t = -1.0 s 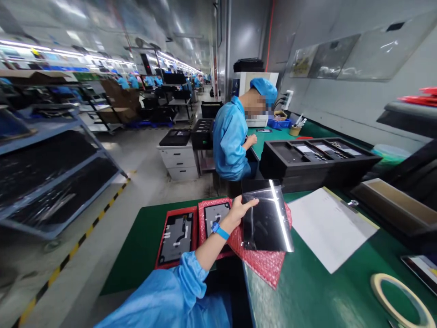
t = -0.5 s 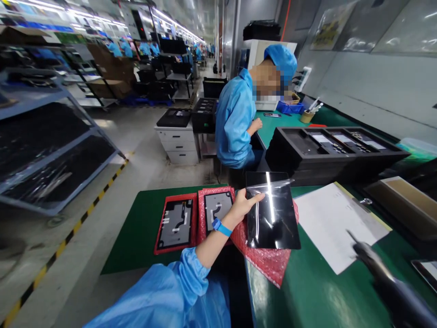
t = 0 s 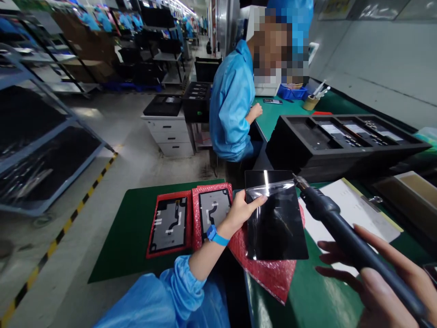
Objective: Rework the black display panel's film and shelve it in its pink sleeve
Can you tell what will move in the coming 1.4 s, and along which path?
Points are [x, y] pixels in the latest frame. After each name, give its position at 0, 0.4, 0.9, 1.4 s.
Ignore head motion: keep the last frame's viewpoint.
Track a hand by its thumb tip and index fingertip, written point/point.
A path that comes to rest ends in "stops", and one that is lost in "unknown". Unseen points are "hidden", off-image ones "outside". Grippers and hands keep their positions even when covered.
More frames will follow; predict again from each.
black soldering iron: [358, 248] [331, 236] [320, 230] [321, 231]
right hand: [352, 254]/[352, 229] [319, 225]/[320, 213] [312, 221]/[310, 208] [312, 219]/[310, 207]

